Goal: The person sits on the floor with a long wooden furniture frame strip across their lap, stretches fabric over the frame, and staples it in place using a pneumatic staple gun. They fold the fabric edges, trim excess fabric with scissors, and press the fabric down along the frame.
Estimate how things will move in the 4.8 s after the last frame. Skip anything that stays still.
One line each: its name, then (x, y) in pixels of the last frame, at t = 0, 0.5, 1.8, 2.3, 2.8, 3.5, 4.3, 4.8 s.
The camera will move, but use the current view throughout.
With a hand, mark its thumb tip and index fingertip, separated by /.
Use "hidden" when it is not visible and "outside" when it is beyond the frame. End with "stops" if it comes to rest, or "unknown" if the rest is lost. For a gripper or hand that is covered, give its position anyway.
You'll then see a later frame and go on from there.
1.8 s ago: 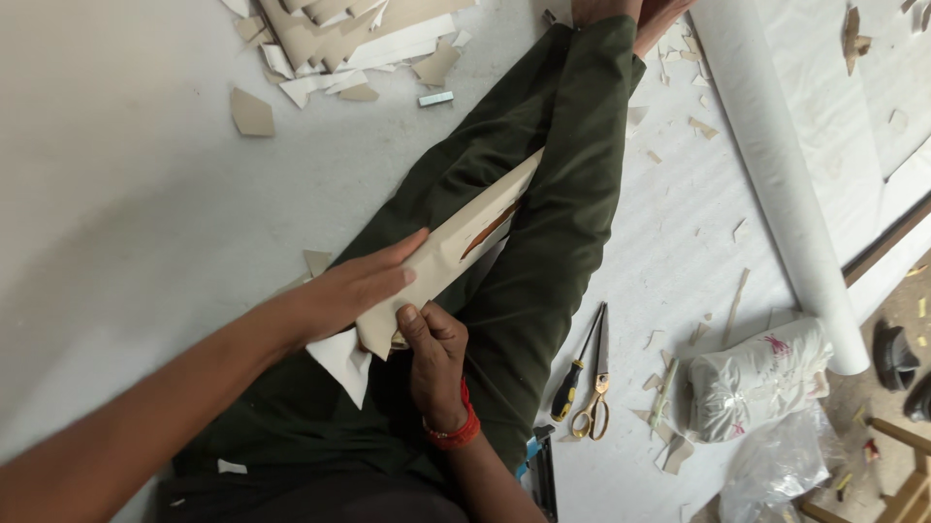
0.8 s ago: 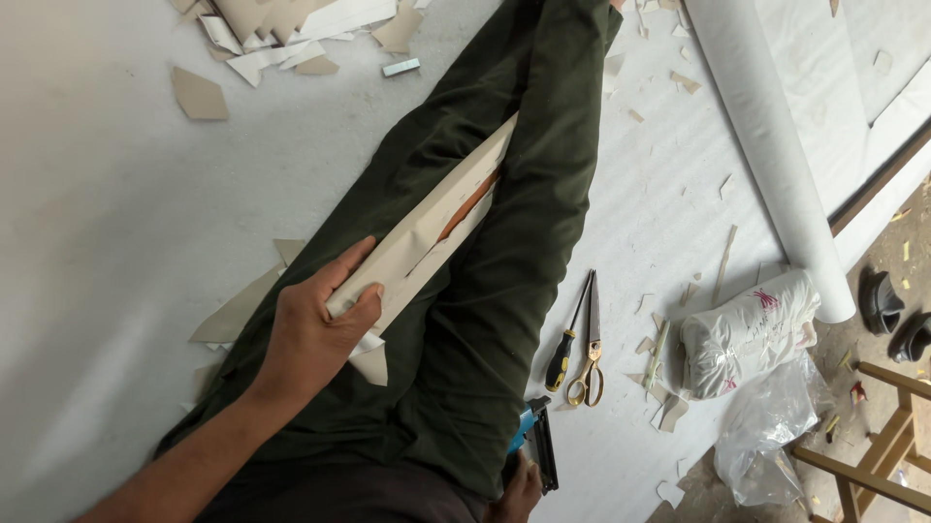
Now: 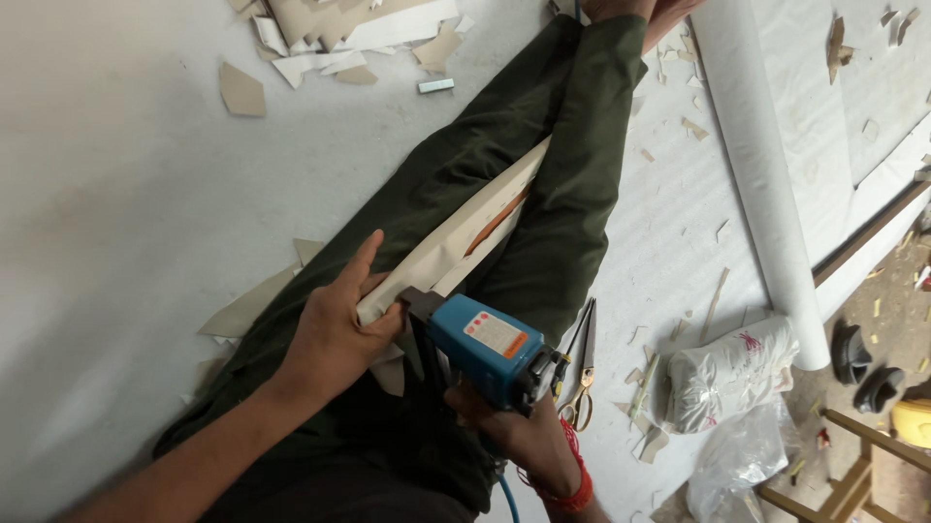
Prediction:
blue pneumatic staple gun: (480, 356) (480, 366) (528, 378) stops
left hand: (401, 305)/(375, 227) (403, 311)/(356, 216) (376, 304)/(366, 293) (381, 331)/(361, 299) (387, 335)/(364, 268) (386, 332)/(383, 273) (377, 336)/(379, 316) (380, 341)/(396, 313)
right hand: (458, 399)/(469, 390) (468, 414)/(474, 393) (345, 383)/(355, 347) (411, 314)/(394, 322) (389, 299)/(379, 305) (403, 318)/(402, 352) (399, 340)/(377, 362) (397, 337)/(378, 363)

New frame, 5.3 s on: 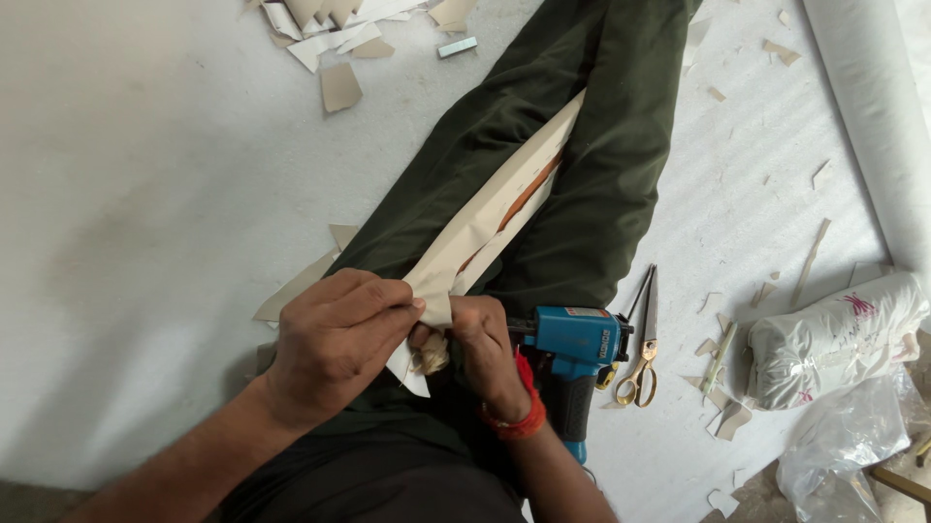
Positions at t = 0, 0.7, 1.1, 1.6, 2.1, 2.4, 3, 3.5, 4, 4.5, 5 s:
wooden strip wrapped in beige fabric: (498, 203) (496, 207) (498, 213) (497, 219) stops
blue pneumatic staple gun: (570, 360) (570, 360) (570, 360) (570, 360) (570, 360) (570, 360) (575, 392) (510, 390) (497, 382) (542, 376) (509, 355)
left hand: (418, 308)/(418, 306) (410, 313)/(407, 267) (415, 320)/(410, 269) (410, 328)/(417, 282) (413, 315)/(424, 286) (422, 317)/(425, 282) (427, 319)/(435, 282) (426, 322)/(430, 280) (423, 325)/(428, 284) (421, 325)/(421, 261) (420, 332)/(430, 297)
right hand: (464, 308)/(416, 336) (430, 308)/(424, 343) (433, 313)/(424, 342) (425, 322)/(411, 336) (430, 326)/(409, 335) (475, 383)/(473, 370) (579, 424)/(594, 404) (495, 461)/(501, 441) (492, 451)/(491, 429) (516, 443)/(519, 418) (495, 427)/(502, 407)

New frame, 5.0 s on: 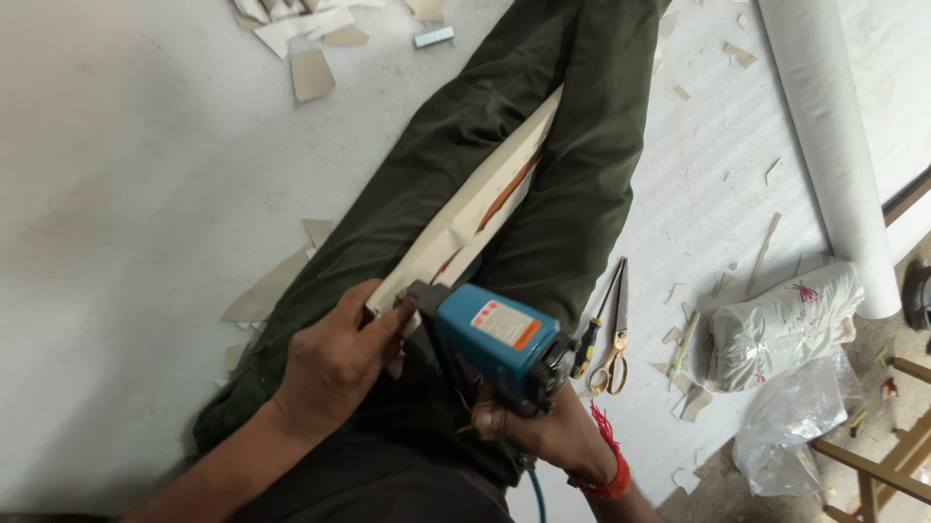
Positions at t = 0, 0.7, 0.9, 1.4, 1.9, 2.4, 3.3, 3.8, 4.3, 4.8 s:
blue pneumatic staple gun: (492, 349) (519, 374) (640, 389) (569, 370) stops
left hand: (400, 329)/(411, 293) (396, 328)/(402, 304) (405, 316)/(390, 252) (412, 300)/(422, 212) (414, 315)/(427, 227) (404, 299)/(436, 205) (422, 256)/(428, 201) (438, 213)/(456, 253) (442, 206)/(456, 247) (455, 200)/(505, 220)
right hand: (479, 421)/(484, 401) (500, 429)/(504, 382) (592, 430)/(586, 390) (556, 366)/(583, 339) (452, 242)/(442, 255) (448, 252)/(442, 273) (456, 239)/(449, 253) (465, 247)/(456, 258) (462, 247)/(452, 256) (486, 260)/(464, 269)

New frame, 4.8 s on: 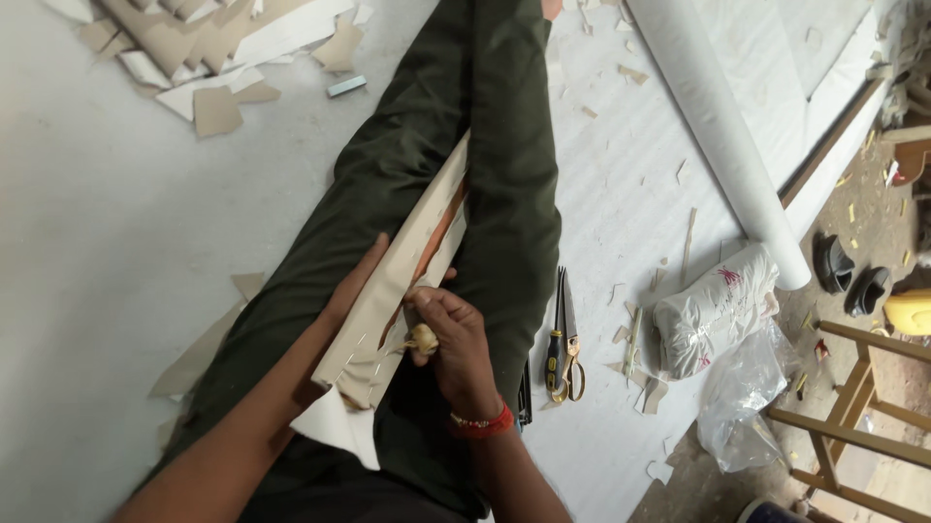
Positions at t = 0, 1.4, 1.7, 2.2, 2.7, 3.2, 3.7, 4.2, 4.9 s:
wooden strip wrapped in beige fabric: (407, 264) (409, 271) (407, 272) (373, 299) stops
blue pneumatic staple gun: (524, 395) (524, 395) (543, 382) (564, 368) (463, 357) (457, 355) (445, 380) (457, 373) (441, 399)
left hand: (388, 237)/(441, 249) (396, 283)/(392, 247) (397, 289)/(397, 243) (352, 324)/(362, 257) (366, 336)/(364, 254) (358, 346)/(359, 258) (356, 352)/(342, 250) (361, 357)/(339, 271) (339, 376)/(339, 276)
right hand: (425, 291)/(405, 303) (408, 294)/(402, 311) (502, 341)/(496, 328) (539, 391)/(553, 369) (448, 421)/(458, 394) (443, 407)/(453, 380) (434, 431)/(437, 405) (440, 428)/(445, 389) (428, 456)/(429, 423)

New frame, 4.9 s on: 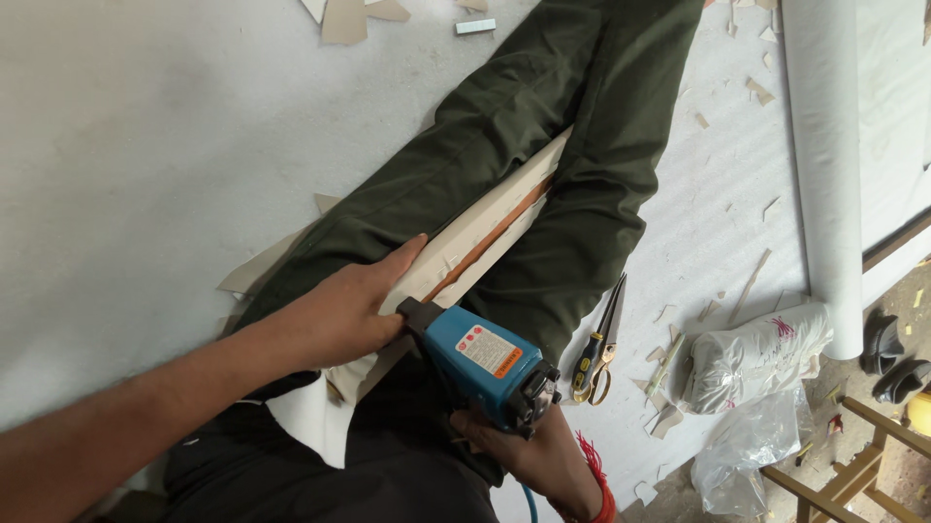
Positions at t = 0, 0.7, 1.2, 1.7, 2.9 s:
wooden strip wrapped in beige fabric: (454, 259) (454, 261) (472, 279) (500, 235) (484, 157)
blue pneumatic staple gun: (480, 369) (478, 384) (574, 424) hidden (509, 454)
left hand: (400, 320)/(419, 222) (369, 369)/(388, 263) (471, 314)/(479, 174) outside (362, 66)/(378, 3)
right hand: (463, 420)/(466, 389) (459, 440)/(467, 418) (541, 441)/(547, 431) unknown

